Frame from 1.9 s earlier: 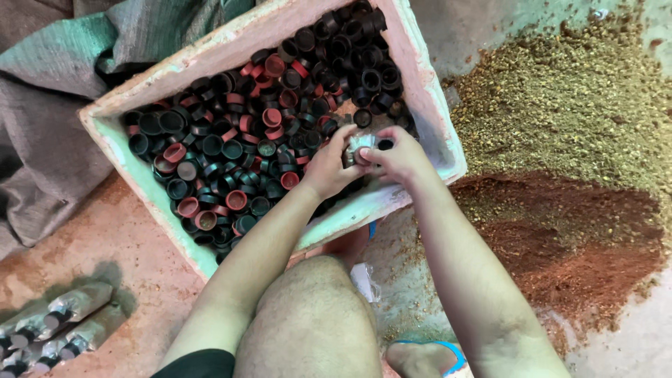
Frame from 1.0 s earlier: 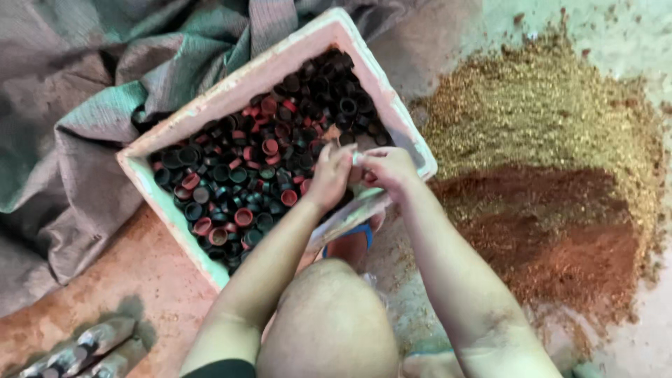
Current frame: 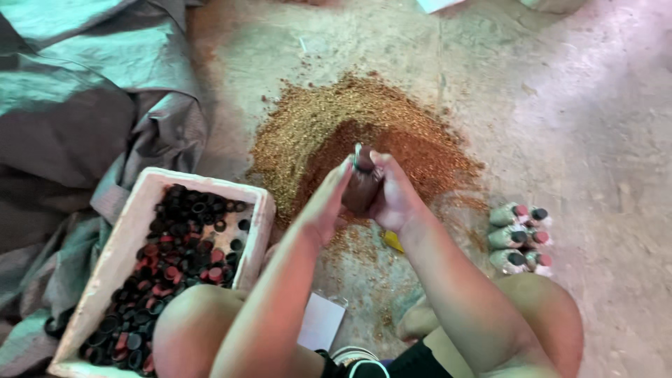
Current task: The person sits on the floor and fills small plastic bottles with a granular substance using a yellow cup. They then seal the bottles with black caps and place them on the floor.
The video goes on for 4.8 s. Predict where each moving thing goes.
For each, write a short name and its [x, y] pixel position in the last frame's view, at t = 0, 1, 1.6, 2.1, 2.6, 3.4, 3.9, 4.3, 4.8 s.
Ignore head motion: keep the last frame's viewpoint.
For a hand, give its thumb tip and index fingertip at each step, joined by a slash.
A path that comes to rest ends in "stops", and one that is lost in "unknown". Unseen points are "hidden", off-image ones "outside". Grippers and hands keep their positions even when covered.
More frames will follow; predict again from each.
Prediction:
filled plastic pouch with reddish-brown cap: [361, 185] [385, 251] [393, 246] [385, 251] [383, 239] [377, 234] [375, 211] [375, 212] [433, 202]
left hand: [350, 163]/[359, 162] [381, 229]/[384, 228] [396, 231]/[396, 219] [395, 235]/[375, 213] [384, 231]/[371, 215] [383, 212]/[380, 214] [384, 201]/[372, 201] [371, 201]/[364, 203] [441, 189]/[428, 189]
right hand: [371, 153]/[350, 160] [392, 248]/[380, 227] [402, 230]/[391, 222] [393, 232]/[379, 226] [391, 232]/[385, 213] [382, 217]/[380, 218] [385, 200]/[383, 203] [380, 203]/[381, 195] [438, 181]/[442, 180]

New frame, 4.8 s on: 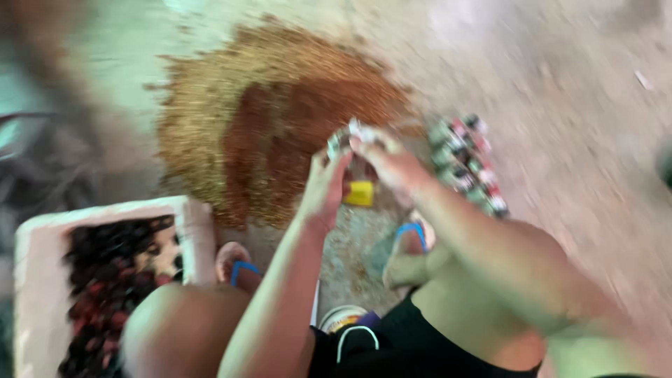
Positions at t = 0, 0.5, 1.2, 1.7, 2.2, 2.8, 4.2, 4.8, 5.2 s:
filled plastic pouch with reddish-brown cap: [355, 155] [450, 181] [425, 189] [413, 180] [358, 161] [453, 204] stops
flat white pack of plastic bags: [315, 302] [315, 302] [315, 302] [315, 302] [315, 302] [315, 302] [313, 302] [305, 309] [307, 279]
left hand: [354, 144]/[344, 145] [459, 178]/[445, 186] [424, 195]/[415, 198] [408, 182]/[395, 179] [355, 169]/[333, 171] [363, 197]/[358, 191] [300, 289]/[298, 290] [291, 288]/[290, 286] [310, 264]/[300, 257]
right hand: [349, 135]/[357, 129] [452, 176]/[456, 172] [421, 185]/[422, 184] [415, 182]/[420, 178] [355, 165]/[362, 159] [417, 227]/[415, 229] [318, 274]/[316, 277] [306, 286]/[309, 284] [305, 252]/[305, 252]

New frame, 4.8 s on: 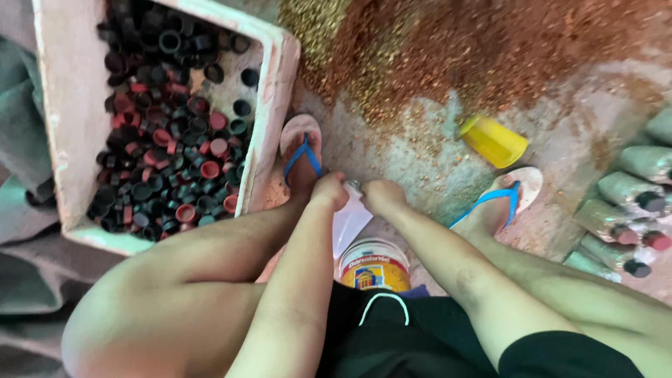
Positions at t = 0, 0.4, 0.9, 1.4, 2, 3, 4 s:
single clear plastic bag: hidden hidden hidden hidden hidden [423, 195] [456, 170]
flat white pack of plastic bags: [350, 218] [371, 204] [401, 213] [383, 243] [384, 238] [386, 223] [359, 236]
left hand: [344, 186]/[343, 181] [380, 183]/[372, 165] [409, 171]/[402, 153] [391, 200]/[387, 177] [396, 198]/[400, 188] [397, 189]/[391, 181] [514, 139]/[510, 125]
right hand: [363, 199]/[366, 196] [384, 170]/[382, 168] [419, 172]/[421, 163] [408, 202]/[409, 198] [399, 206]/[398, 203] [454, 176]/[449, 175] [558, 131]/[538, 122]

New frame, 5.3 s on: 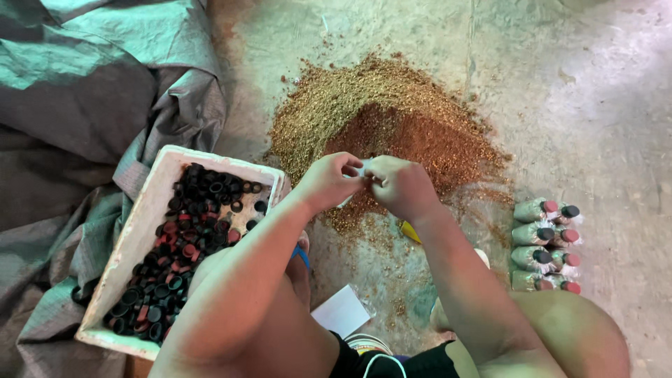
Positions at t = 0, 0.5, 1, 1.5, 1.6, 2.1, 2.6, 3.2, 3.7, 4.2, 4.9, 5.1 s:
single clear plastic bag: [357, 181] [352, 194] [352, 190] [356, 198] [359, 196] [354, 185] [354, 194] [350, 215] [350, 212] [332, 202] [328, 192] [335, 194]
yellow plastic cup: [411, 232] [411, 232] [411, 232] [411, 232] [411, 232] [415, 225] [418, 220] [383, 210] [370, 220] [356, 216] [354, 193] [361, 184]
left hand: [373, 181]/[361, 166] [365, 180]/[361, 171] [348, 175]/[347, 157] [349, 206]/[367, 182] [350, 188]/[353, 187] [360, 191]/[378, 179] [343, 195]/[344, 196] [342, 220]/[338, 219] [346, 226]/[346, 222] [327, 209]/[323, 204] [322, 201]/[318, 193] [326, 199]/[323, 191]
right hand: [368, 180]/[367, 180] [367, 190]/[372, 187] [347, 223]/[362, 202] [359, 198]/[365, 202] [367, 205]/[356, 191] [379, 201]/[387, 201] [413, 221]/[423, 205] [378, 214]/[394, 205] [374, 237]/[380, 218] [347, 240]/[358, 221] [347, 206]/[361, 205] [353, 203]/[373, 200]

